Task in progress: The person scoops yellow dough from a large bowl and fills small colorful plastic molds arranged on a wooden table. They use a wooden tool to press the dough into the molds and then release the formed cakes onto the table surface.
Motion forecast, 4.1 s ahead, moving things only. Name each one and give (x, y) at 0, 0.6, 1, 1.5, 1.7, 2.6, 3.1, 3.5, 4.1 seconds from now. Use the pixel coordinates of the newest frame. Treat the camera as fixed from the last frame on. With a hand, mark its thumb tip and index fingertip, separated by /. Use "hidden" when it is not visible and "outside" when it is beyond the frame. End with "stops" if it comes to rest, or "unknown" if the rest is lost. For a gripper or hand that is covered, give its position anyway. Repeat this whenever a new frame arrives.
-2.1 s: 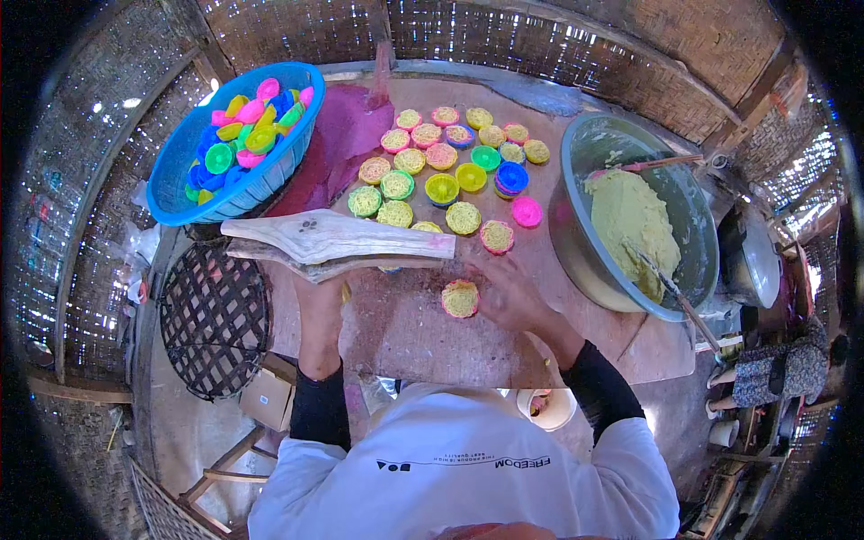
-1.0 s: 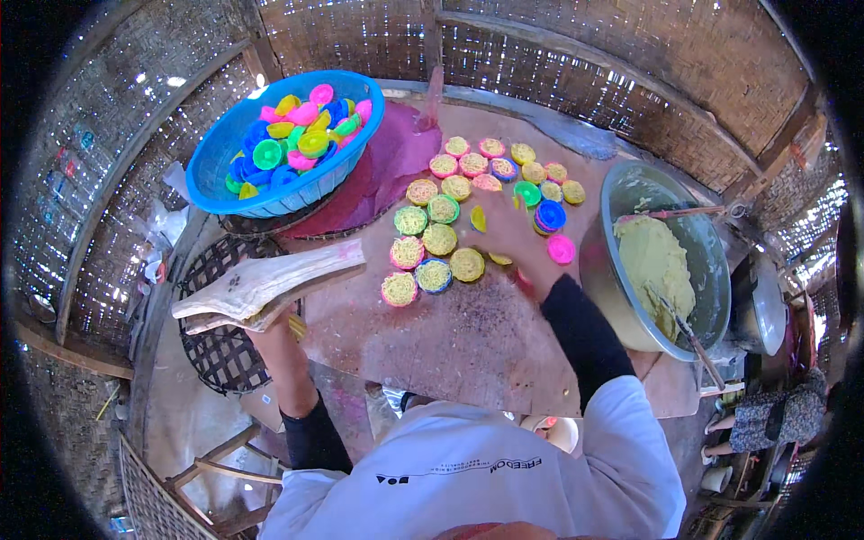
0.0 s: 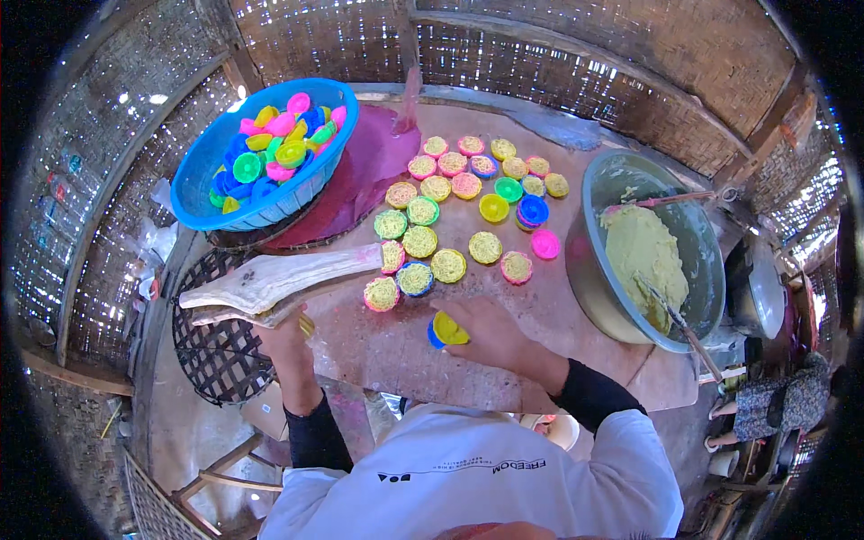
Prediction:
wooden press handle with brass barrel: (274, 315) (274, 318) (267, 336) (271, 326) (269, 333) (381, 334) (482, 328) (485, 325) (354, 275)
wooden press plunger with white piston: (267, 282) (268, 285) (259, 304) (265, 293) (262, 298) (345, 312) (604, 311) (726, 362) (486, 164)
yellow plastic mold: (450, 328) (505, 333) stops
yellow plastic mold: (494, 208) (492, 206) (480, 216) (476, 314) stops
dough-filled yellow mold: (485, 247) (485, 247) (485, 247) (482, 246) (480, 248) (460, 212) (460, 212) (460, 212) hidden
left hand: (301, 305)/(268, 283) (300, 306)/(266, 285) (291, 323)/(265, 304) (298, 316)/(271, 297) (294, 318)/(269, 300) (401, 306)/(381, 275) (472, 335)/(479, 312) (488, 368)/(506, 324) (391, 168)/(375, 163)
right hand: (453, 350)/(441, 304) (496, 219)/(497, 190) (486, 239)/(485, 203) (489, 271)/(483, 229) (487, 264)/(477, 223) (462, 286)/(466, 273) (593, 267)/(618, 214) (792, 337)/(804, 310) (677, 326)/(688, 318)

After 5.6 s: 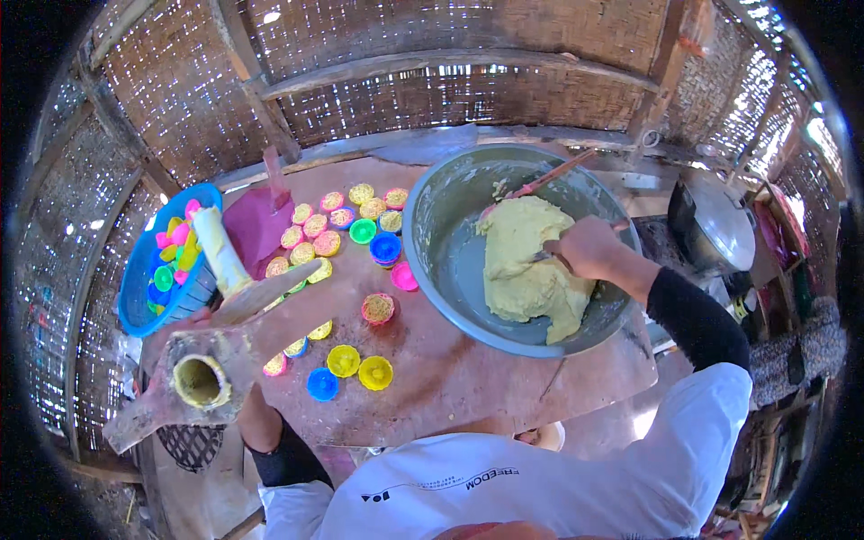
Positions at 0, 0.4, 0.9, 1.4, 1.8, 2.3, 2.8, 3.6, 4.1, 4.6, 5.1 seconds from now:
wooden press handle with brass barrel: (200, 381) (316, 306) (356, 299) (280, 245) (318, 227) (174, 307) (271, 332) (338, 386) (271, 376) (298, 370) (300, 375)
wooden press plunger with white piston: (243, 290) (288, 241) (306, 212) (251, 202) (271, 198) (315, 352) (403, 344) (330, 385) (289, 351) (314, 348) (316, 355)
metal spatula with wooden handle: (551, 252) (573, 303) (411, 316) (444, 308) (393, 331) (571, 302) stops
left hand: (217, 333)/(188, 326) (317, 302)/(298, 270) (364, 300)/(357, 277) (281, 243)/(271, 215) (317, 233)/(300, 213) (206, 335)/(208, 314) (291, 335)/(275, 310) (359, 414)/(349, 383) (169, 310)/(187, 269) (220, 309)/(233, 321) (223, 317)/(238, 331)
right hand: (565, 259)/(556, 251) (612, 326)/(602, 303) (433, 378)/(416, 336) (449, 405)/(449, 376) (396, 386)/(383, 360) (430, 319)/(443, 280) (425, 333)/(395, 308) (318, 432)/(337, 339) (355, 357)/(370, 380) (345, 348)/(379, 375) (341, 357)/(380, 382)

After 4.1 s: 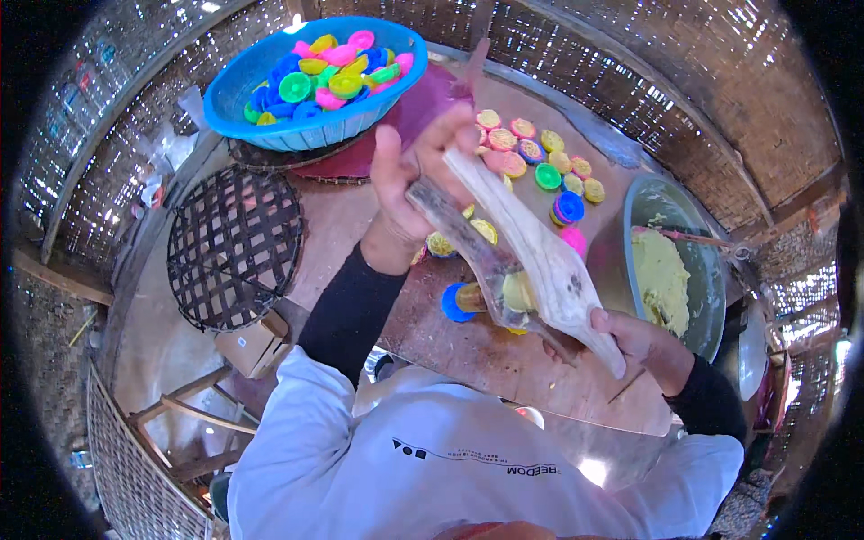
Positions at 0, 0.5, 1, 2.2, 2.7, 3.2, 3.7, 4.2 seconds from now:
wooden press handle with brass barrel: (497, 290) (470, 285) (463, 290) (477, 290) (489, 283) (503, 252) (529, 271) (510, 276)
wooden press plunger with white piston: (556, 277) (513, 272) (503, 279) (515, 282) (529, 283) (542, 251) (565, 264) (538, 266)
left hand: (368, 125)/(458, 96) (394, 163)/(407, 187) (380, 174)/(396, 201) (413, 164)/(447, 157) (467, 267)/(479, 266) (455, 290)/(443, 242) (466, 127)/(478, 160) (459, 159)/(459, 184)
right hand: (599, 311)/(548, 330) (546, 289)/(531, 324) (534, 295)/(530, 331) (541, 307)/(553, 338) (551, 309)/(547, 327) (563, 282)/(549, 292) (584, 274)/(556, 307) (556, 279)/(560, 324)

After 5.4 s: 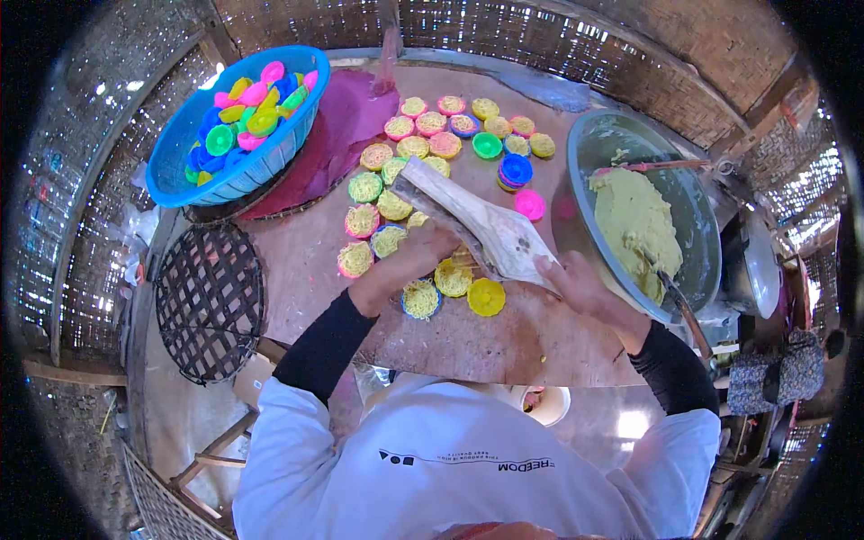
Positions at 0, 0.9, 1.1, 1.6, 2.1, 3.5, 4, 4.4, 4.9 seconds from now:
wooden press handle with brass barrel: (475, 254) (410, 253) (440, 246) (440, 301) (363, 306) (473, 214) (522, 198) (557, 173) (584, 156)
wooden press plunger with white piston: (510, 242) (457, 218) (518, 281) (555, 328) (548, 160) (513, 128) (505, 116) (610, 218) (565, 83)
metal spatula with wooden handle: (666, 281) (666, 281) (666, 281) (666, 281) (666, 281) (662, 247) (698, 265) (719, 208) (629, 187)
left hand: (456, 237)/(461, 233) (473, 252)/(469, 210) (529, 268)/(540, 214) (432, 330)/(460, 285) (517, 253)/(503, 184) (492, 146)/(462, 133) (526, 163)/(497, 149) (582, 201)/(585, 149) (606, 158)/(594, 112)
right hand: (538, 260)/(552, 292) (523, 240)/(542, 214) (587, 154)/(578, 113) (593, 308)/(626, 259) (648, 215)/(637, 205) (672, 262)/(671, 255) (721, 291)/(718, 283) (757, 245)/(757, 230) (663, 227)/(666, 189)

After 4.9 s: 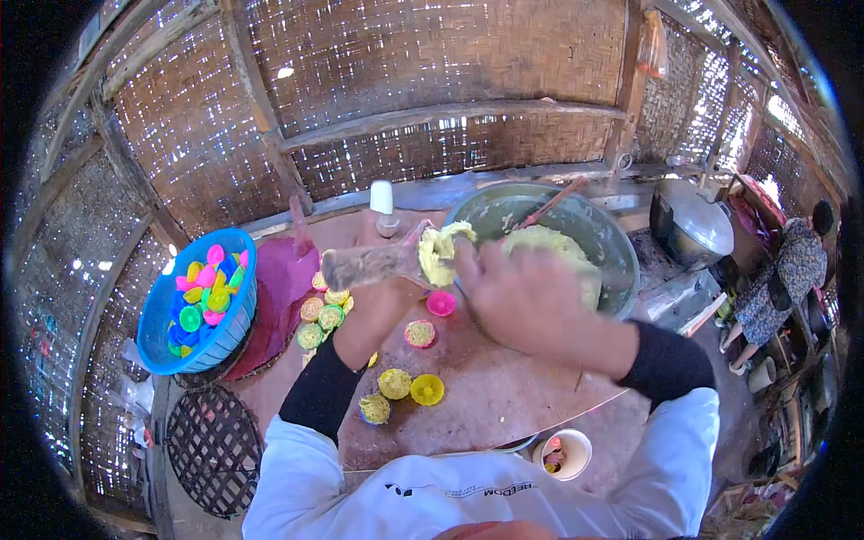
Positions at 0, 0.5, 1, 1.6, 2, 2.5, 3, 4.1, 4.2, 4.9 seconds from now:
wooden press handle with brass barrel: (421, 259) (391, 243) (371, 224) (293, 312) (359, 367) (377, 393) (410, 406) (390, 366) (389, 366) (380, 372)
wooden press plunger with white piston: (385, 216) (356, 205) (337, 205) (399, 367) (461, 339) (449, 366) (427, 382) (411, 347) (410, 347) (399, 353)
metal spatula with wooden handle: (456, 265) (492, 265) (474, 322) (576, 300) stops
left hand: (438, 251)/(415, 223) (415, 242)/(391, 215) (359, 238)/(357, 221) (310, 304)/(320, 257) (390, 379)/(375, 353) (400, 412)/(395, 382) (438, 434)/(426, 386) (314, 296)/(324, 304) (311, 296)/(322, 305) (302, 297)/(314, 309)
right hand: (493, 279)/(480, 250) (528, 300)/(527, 284) (521, 329)/(517, 317) (434, 329)/(394, 334) (448, 355)/(468, 288) (442, 409)/(450, 303) (428, 429)/(427, 345) (442, 348)/(449, 382) (441, 350)/(452, 385) (428, 361)/(453, 391)

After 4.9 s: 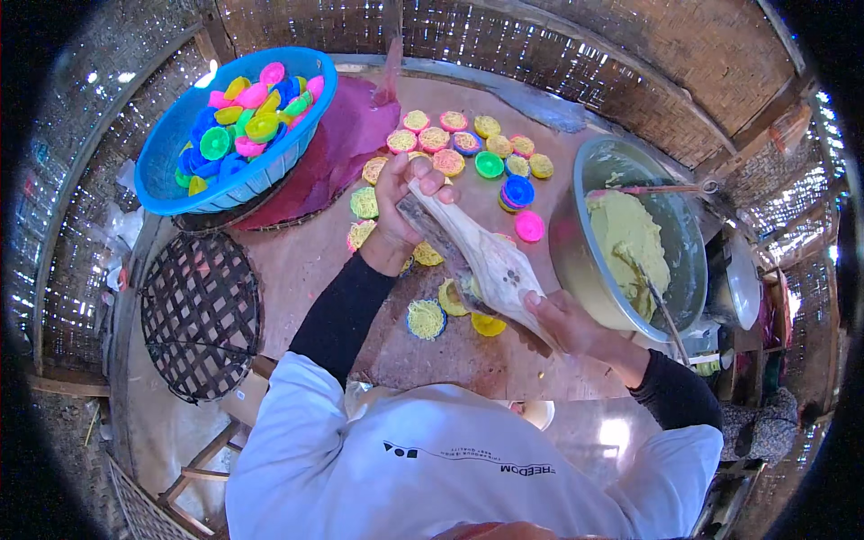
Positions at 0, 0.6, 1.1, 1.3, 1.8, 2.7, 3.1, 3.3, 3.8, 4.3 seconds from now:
wooden press handle with brass barrel: (468, 286) (485, 283) (509, 270) (512, 266) (522, 291) (507, 312) (497, 304) (500, 312) (520, 307) (527, 283)
wooden press plunger with white piston: (502, 273) (531, 280) (550, 267) (553, 266) (571, 286) (538, 300) (526, 294) (529, 301) (550, 305) (557, 291)
left hand: (397, 154)/(412, 176) (449, 279)/(449, 281) (435, 302)/(441, 289) (435, 294)/(436, 274) (437, 113)/(517, 116) (450, 194)/(456, 218) (448, 182)/(447, 207) (447, 191)/(446, 215) (505, 235)/(519, 239) (486, 303)/(494, 287)
right hand: (530, 296)/(527, 333) (552, 309)/(531, 336) (570, 298)/(542, 325) (571, 299)/(543, 322) (589, 304)/(548, 324) (561, 315)/(571, 364) (546, 314)/(560, 357) (550, 319)/(566, 361) (570, 328)/(565, 359) (575, 314)/(560, 341)

